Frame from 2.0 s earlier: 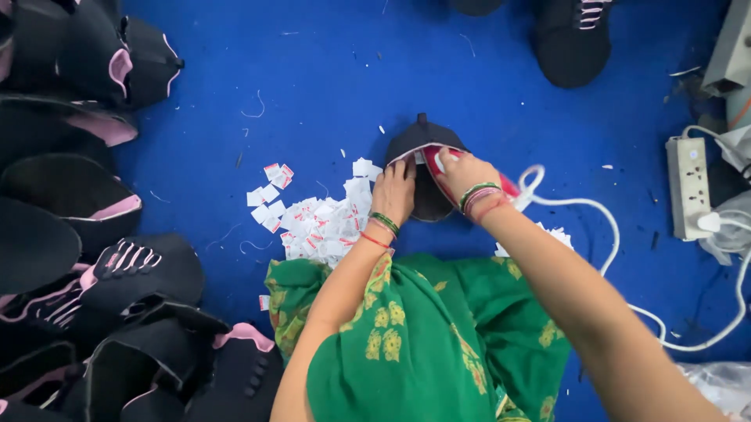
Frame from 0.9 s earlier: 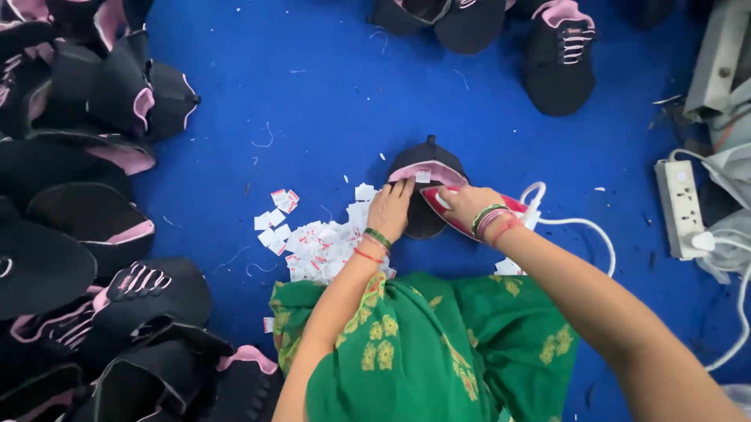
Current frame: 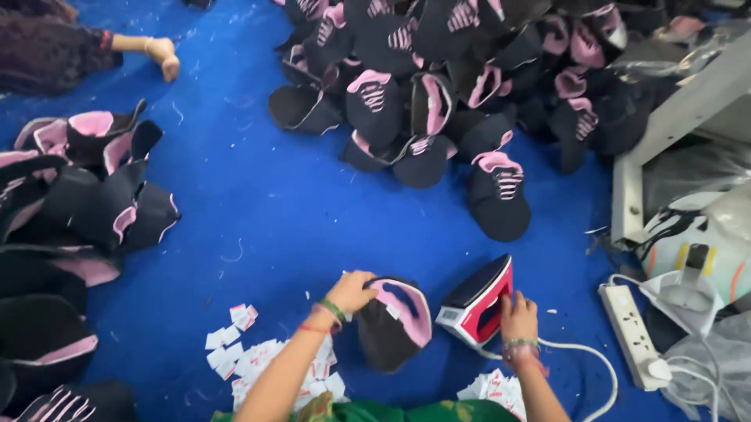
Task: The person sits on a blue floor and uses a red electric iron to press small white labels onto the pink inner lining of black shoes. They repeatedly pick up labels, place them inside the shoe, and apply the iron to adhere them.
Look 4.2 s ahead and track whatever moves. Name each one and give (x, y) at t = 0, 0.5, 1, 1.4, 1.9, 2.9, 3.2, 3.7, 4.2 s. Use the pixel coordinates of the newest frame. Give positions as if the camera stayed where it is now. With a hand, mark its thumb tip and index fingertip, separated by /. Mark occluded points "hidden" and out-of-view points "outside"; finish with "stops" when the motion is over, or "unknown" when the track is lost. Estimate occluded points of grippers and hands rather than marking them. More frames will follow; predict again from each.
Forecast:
black shoe upper with pink lining: (76, 404) (76, 404) outside (280, 287) (394, 294) (398, 324) (395, 320) (397, 308) (414, 354)
left hand: (377, 283)/(375, 273) (338, 227)/(333, 195) (102, 420)/(29, 420) (274, 303)/(269, 278) (343, 300)/(339, 279) (398, 291)/(407, 280) (382, 235)/(387, 235) (302, 313)/(308, 306) (388, 347)/(397, 328)
right hand: (506, 296)/(519, 290) (434, 326)/(425, 316) (440, 323)/(431, 325) (412, 347)/(398, 346) (423, 335)/(426, 301) (403, 353)/(427, 310) (407, 351)/(429, 311) (394, 362)/(409, 322) (443, 326)/(440, 301)

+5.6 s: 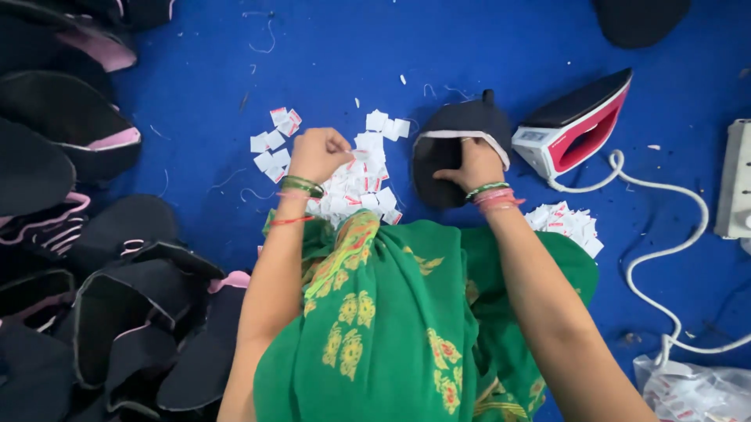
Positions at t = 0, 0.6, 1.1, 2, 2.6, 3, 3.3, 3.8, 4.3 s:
red and white electric iron: (575, 127) (575, 127) (575, 127) (575, 127) (575, 127) (591, 118) (594, 106) (527, 170) (500, 151)
black shoe upper with pink lining: (459, 152) (467, 144) (458, 140) (458, 135) (458, 131) (460, 132) (459, 133) (459, 126) (451, 124)
small white label: (356, 156) (459, 156) (465, 125) (460, 119) (457, 120) (461, 118) (459, 118) (459, 114) (451, 111)
left hand: (352, 159)/(343, 155) (455, 146)/(458, 144) (461, 115)/(472, 113) (445, 134)/(452, 120) (445, 135)/(452, 117) (445, 136)/(454, 116) (447, 130)/(452, 117) (449, 128)/(449, 118) (441, 126)/(441, 115)
right hand: (437, 175)/(464, 129) (442, 168)/(457, 134) (447, 172)/(459, 137) (447, 169)/(464, 125) (450, 164)/(463, 109) (613, 129)/(633, 124) (598, 114)/(641, 99) (502, 154)/(506, 119) (472, 141)/(486, 104)

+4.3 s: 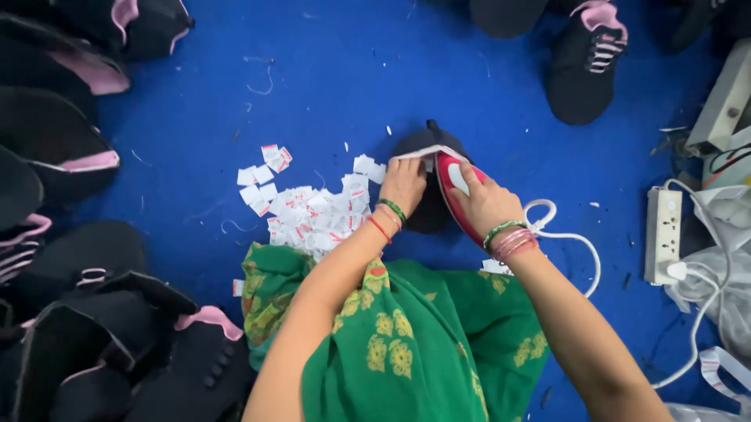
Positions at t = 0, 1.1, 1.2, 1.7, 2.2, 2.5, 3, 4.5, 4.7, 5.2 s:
red and white electric iron: (472, 202) (480, 187) (468, 195) (462, 193) (455, 201) (458, 203) (472, 207) (564, 172) (548, 189) (551, 192)
black shoe upper with pink lining: hidden hidden hidden hidden hidden hidden hidden outside outside (116, 357)
left hand: (419, 176)/(419, 167) (419, 176)/(423, 158) (417, 177)/(420, 162) (411, 174)/(415, 162) (400, 175)/(415, 151) (399, 179)/(414, 154) (403, 167)/(412, 153) (356, 155)/(361, 143) (169, 233)/(163, 235) (148, 261)/(132, 260)
right hand: (452, 191)/(462, 161) (445, 179)/(454, 160) (445, 177)/(454, 157) (442, 177)/(449, 153) (438, 171)/(448, 148) (436, 187)/(443, 160) (449, 186)/(460, 165) (599, 163)/(585, 159) (578, 179)/(575, 181) (557, 243)/(558, 241)

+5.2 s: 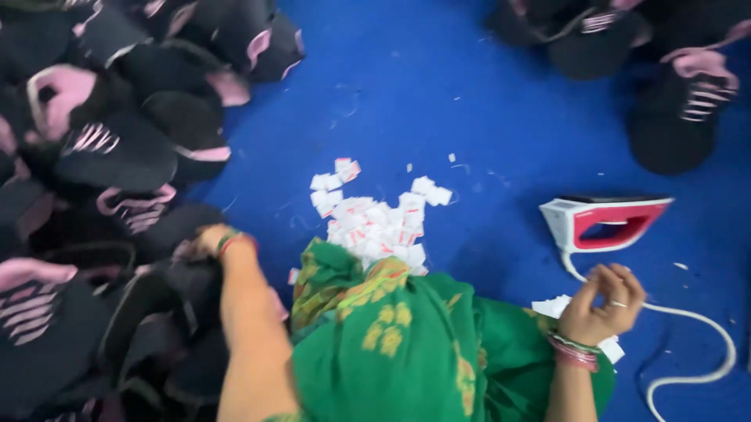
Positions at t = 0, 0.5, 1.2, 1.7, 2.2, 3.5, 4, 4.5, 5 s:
black shoe upper with pink lining: (188, 275) (406, 38) (539, 213) (522, 204) (508, 219) (476, 220) (485, 222) (501, 219) (510, 213)
small white label: hidden hidden hidden hidden hidden (405, 209) (420, 216) (465, 219) (493, 217)
left hand: (223, 237)/(212, 235) (300, 123)/(281, 95) (473, 252)/(478, 227) (327, 186)/(322, 160) (502, 405)/(541, 404) (404, 215)/(402, 208) (421, 212)/(421, 209) (461, 217)/(463, 217) (488, 209)/(486, 208)
right hand: (600, 273)/(600, 271) (509, 249)/(492, 234) (536, 234)/(556, 216) (527, 224)/(542, 213) (510, 226)/(538, 215) (472, 254)/(488, 219) (482, 247)/(494, 224) (488, 247)/(493, 225) (488, 246)/(498, 224)

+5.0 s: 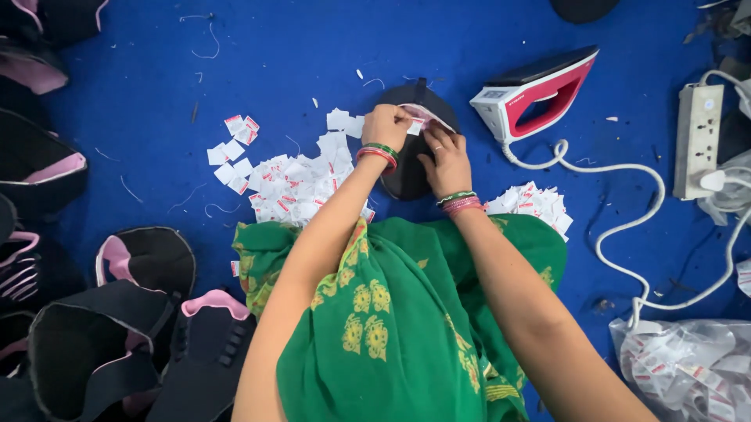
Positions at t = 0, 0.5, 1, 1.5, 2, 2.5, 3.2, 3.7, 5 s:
red and white electric iron: (535, 98) (535, 98) (535, 98) (539, 104) (533, 98) (474, 135) (471, 141) (461, 145) (446, 142)
black shoe upper with pink lining: (415, 138) (417, 135) (413, 137) (413, 136) (412, 135) (419, 128) (418, 118) (418, 127) (415, 124)
small white label: (415, 127) (423, 119) (414, 123) (419, 120) (417, 124) (405, 115) stops
left hand: (410, 117)/(408, 115) (413, 117)/(412, 116) (402, 143)/(409, 120) (402, 145)/(410, 118) (403, 142)/(410, 116) (406, 138)/(413, 113) (404, 134)/(411, 105) (397, 146)/(392, 116) (402, 146)/(383, 99)
right hand: (421, 159)/(425, 132) (421, 157)/(424, 124) (423, 155)/(421, 116) (554, 116)/(582, 104) (535, 77)/(562, 56) (433, 142)/(447, 113) (438, 133)/(452, 103) (431, 136)/(439, 105) (416, 130)/(431, 102)

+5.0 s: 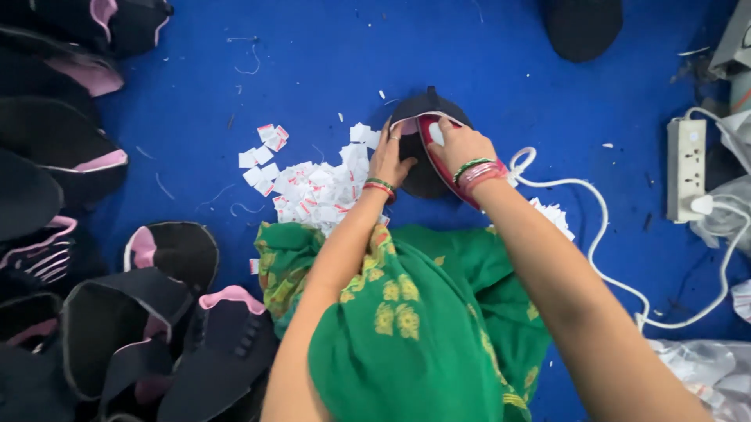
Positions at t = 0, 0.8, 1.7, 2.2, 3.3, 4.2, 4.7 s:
red and white electric iron: (458, 158) (458, 159) (526, 185) (523, 111) (510, 134) stops
black shoe upper with pink lining: (428, 143) (426, 146) (381, 155) hidden hidden hidden hidden
black shoe upper with pink lining: (171, 253) (171, 253) (171, 253) (171, 253) (410, 163) stops
small white label: hidden hidden hidden hidden hidden (341, 184) (345, 160)
left hand: (414, 163)/(401, 119) (412, 168)/(400, 125) (379, 104)/(382, 91) (364, 72)/(371, 52) (384, 193)/(400, 183) (339, 192)/(339, 188) (341, 158)/(341, 155)
right hand: (431, 146)/(445, 123) (435, 137)/(446, 116) (516, 153)/(520, 141) (567, 88)/(547, 91) (446, 183)/(440, 177) (435, 196)/(446, 176) (420, 198)/(431, 162)

